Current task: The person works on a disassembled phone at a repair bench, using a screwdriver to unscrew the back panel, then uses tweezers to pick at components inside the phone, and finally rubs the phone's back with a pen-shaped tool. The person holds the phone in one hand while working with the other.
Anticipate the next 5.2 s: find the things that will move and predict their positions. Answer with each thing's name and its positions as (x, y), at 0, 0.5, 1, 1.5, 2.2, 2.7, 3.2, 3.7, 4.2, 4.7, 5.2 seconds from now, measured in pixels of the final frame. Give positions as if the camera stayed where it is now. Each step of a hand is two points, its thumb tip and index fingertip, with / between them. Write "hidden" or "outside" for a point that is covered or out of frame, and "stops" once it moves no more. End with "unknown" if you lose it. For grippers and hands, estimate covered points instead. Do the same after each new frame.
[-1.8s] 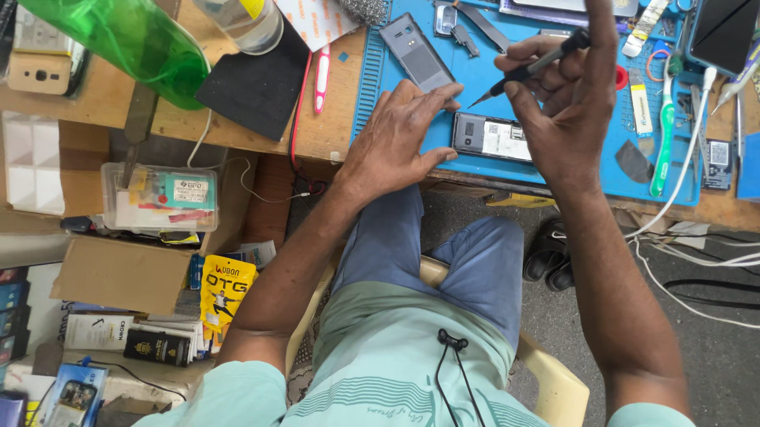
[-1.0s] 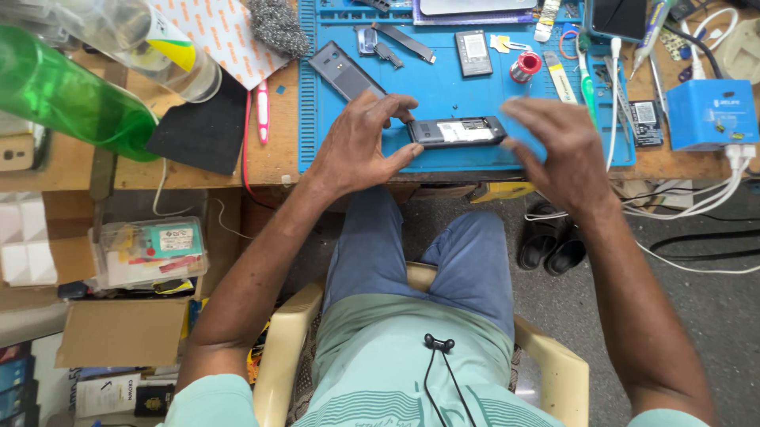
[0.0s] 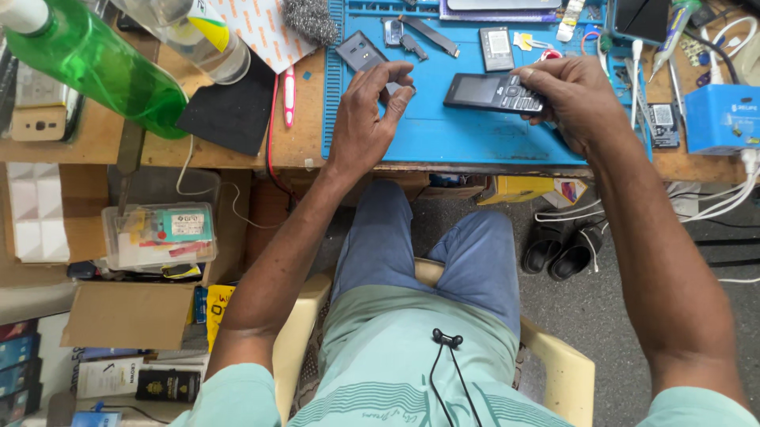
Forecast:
black keypad phone with open back: (496, 94) (477, 85) (413, 107) (410, 116) (410, 119) (404, 120) (423, 117) (422, 123) stops
long silver tweezers: (677, 90) (677, 90) (677, 90) (677, 90) (677, 90) (677, 90) (733, 44) (576, 48) (580, 28) (555, 32) (571, 44)
left hand: (412, 91)/(411, 69) (427, 91)/(422, 59) (394, 53)/(426, 48) (391, 59)/(427, 56) (391, 61)/(428, 60) (384, 62)/(423, 60) (408, 57)/(449, 60) (439, 83)/(450, 72) stops
right hand: (521, 72)/(511, 79) (496, 103)/(493, 70) (603, 88)/(603, 75) (681, 59)/(685, 46) (675, 74)/(681, 60) (679, 82)/(671, 76) (673, 60)/(686, 44) (555, 54)/(545, 52) (530, 45)/(518, 45) (525, 36)/(507, 50) (541, 47)/(527, 55)

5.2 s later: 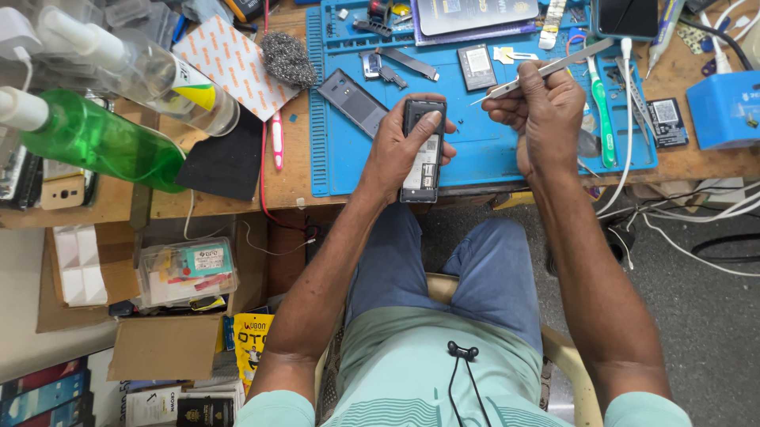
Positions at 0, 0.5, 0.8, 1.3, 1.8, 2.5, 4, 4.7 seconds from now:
black keypad phone with open back: (423, 152) (433, 149) (438, 150) (400, 139) (402, 141) (403, 140) (414, 118) (412, 122)
long silver tweezers: (544, 71) (538, 70) (538, 79) (531, 73) (495, 33) (485, 34) (527, 99) (530, 92)
left hand: (436, 114)/(443, 102) (424, 110)/(444, 87) (460, 126)/(449, 117) (410, 102)/(435, 101) (405, 100)/(439, 100) (408, 101)/(434, 101) (387, 87)/(420, 65) (383, 94)/(418, 79)
right hand: (527, 66)/(516, 74) (500, 73)/(503, 69) (506, 79)/(511, 73) (498, 74)/(501, 70) (474, 37)/(471, 35) (464, 36)/(457, 35) (501, 109)/(512, 90) (485, 127)/(515, 79)

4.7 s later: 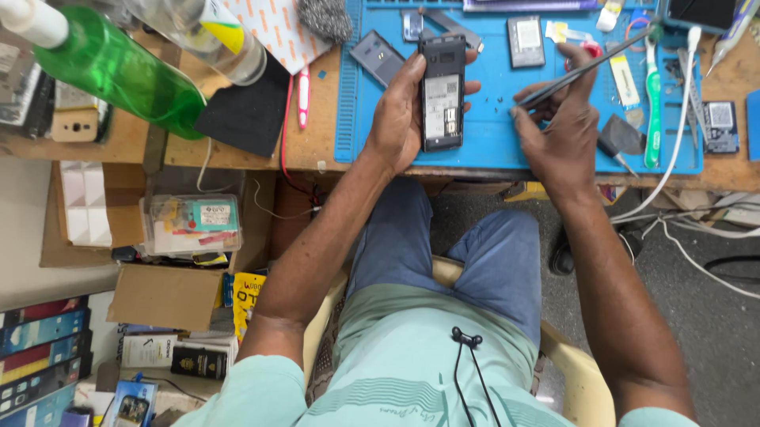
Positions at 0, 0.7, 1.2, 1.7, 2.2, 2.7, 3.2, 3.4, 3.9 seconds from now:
black keypad phone with open back: (443, 94) (439, 98) (423, 105) stops
long silver tweezers: (578, 72) (612, 69) (541, 122) (503, 147) (504, 144) (504, 149) (504, 147) (505, 147) (514, 142)
left hand: (416, 59)/(456, 46) (408, 57)/(441, 35) (365, 57)/(426, 50) (366, 61)/(429, 53) stops
right hand: (519, 108)/(563, 56) (532, 103)/(570, 72) (470, 124)/(489, 114) (440, 138)/(447, 127) (439, 139)/(446, 126) (438, 142)/(443, 130) (439, 140)/(446, 128) (439, 139)/(446, 127) (449, 132)/(457, 121)

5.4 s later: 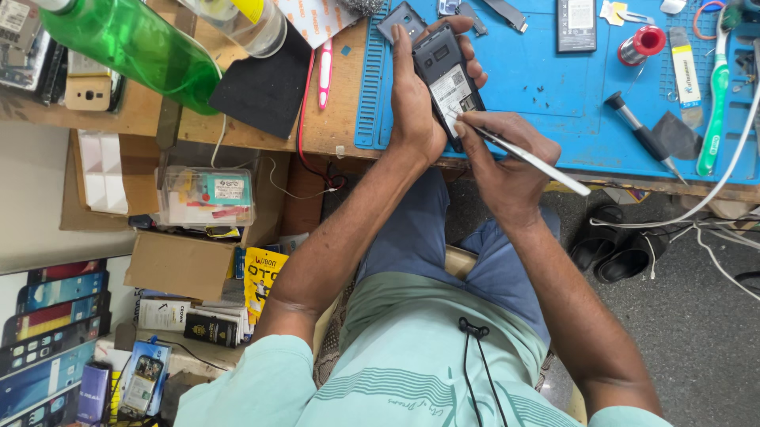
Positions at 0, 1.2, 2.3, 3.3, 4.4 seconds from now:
long silver tweezers: (524, 154) (531, 150) (526, 160) (548, 144) (538, 172)
right hand: (459, 126)/(466, 115) (465, 123)/(470, 113) (465, 124)/(471, 114) (479, 114)/(487, 103) (473, 148)/(480, 136)

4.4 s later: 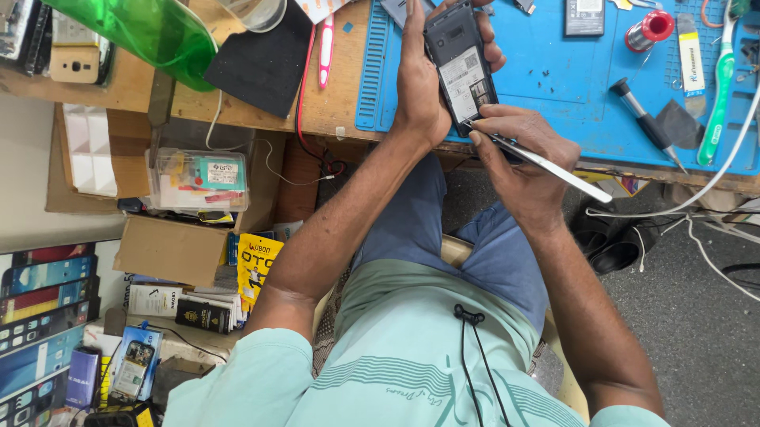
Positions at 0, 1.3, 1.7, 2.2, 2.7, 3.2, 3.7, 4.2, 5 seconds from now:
black keypad phone with open back: (461, 68) (459, 71) (459, 77) (457, 75) (459, 76) (456, 76) (454, 74) (450, 71) (445, 70)
long silver tweezers: (538, 160) (512, 186) (503, 197) (511, 195) (518, 193) (531, 183) (491, 200) (501, 194) (483, 195)
left hand: (407, 8)/(479, 10) (403, 23)/(470, 19) (398, 41)/(470, 29) (397, 41)/(467, 27) (401, 45)/(470, 30) (399, 36)/(468, 26) (396, 33)/(462, 24) (394, 18)/(452, 14) (391, 15)/(452, 10)
right hand: (473, 134)/(481, 121) (468, 140)/(479, 131) (464, 148)/(474, 139) (466, 147)/(478, 137) (466, 151)/(479, 138) (470, 146)/(482, 131) (457, 150)/(469, 140) (456, 146)/(466, 138) (444, 139)/(452, 133)

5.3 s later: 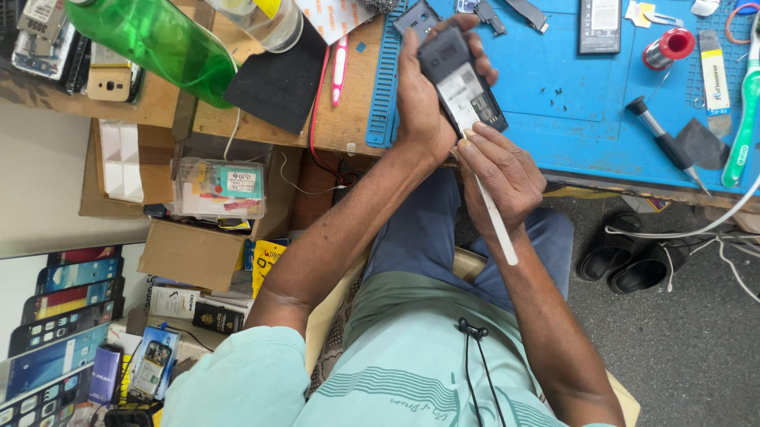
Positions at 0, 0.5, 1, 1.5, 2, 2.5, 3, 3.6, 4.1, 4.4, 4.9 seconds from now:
long silver tweezers: (490, 204) (496, 199) (508, 193) (488, 200) (495, 202) (499, 200) (520, 206) (530, 205) (528, 207) (672, 109) outside
left hand: (407, 30)/(469, 21) (414, 29)/(474, 22) (415, 26)/(477, 19) (416, 28)/(479, 22) (421, 27)/(484, 24) (424, 27)/(486, 23) (421, 26)/(485, 23) (412, 39)/(480, 37) (409, 42)/(477, 37) (393, 36)/(467, 15) (401, 33)/(463, 9)
right hand: (455, 149)/(463, 142) (457, 144)/(465, 138) (461, 141)/(471, 131) (461, 152)/(466, 138) (463, 152)/(463, 139) (472, 149)/(473, 135) (483, 159)/(483, 143) (486, 166)/(484, 149) (484, 160)/(488, 144) (594, 118)/(615, 152) (735, 64)/outside

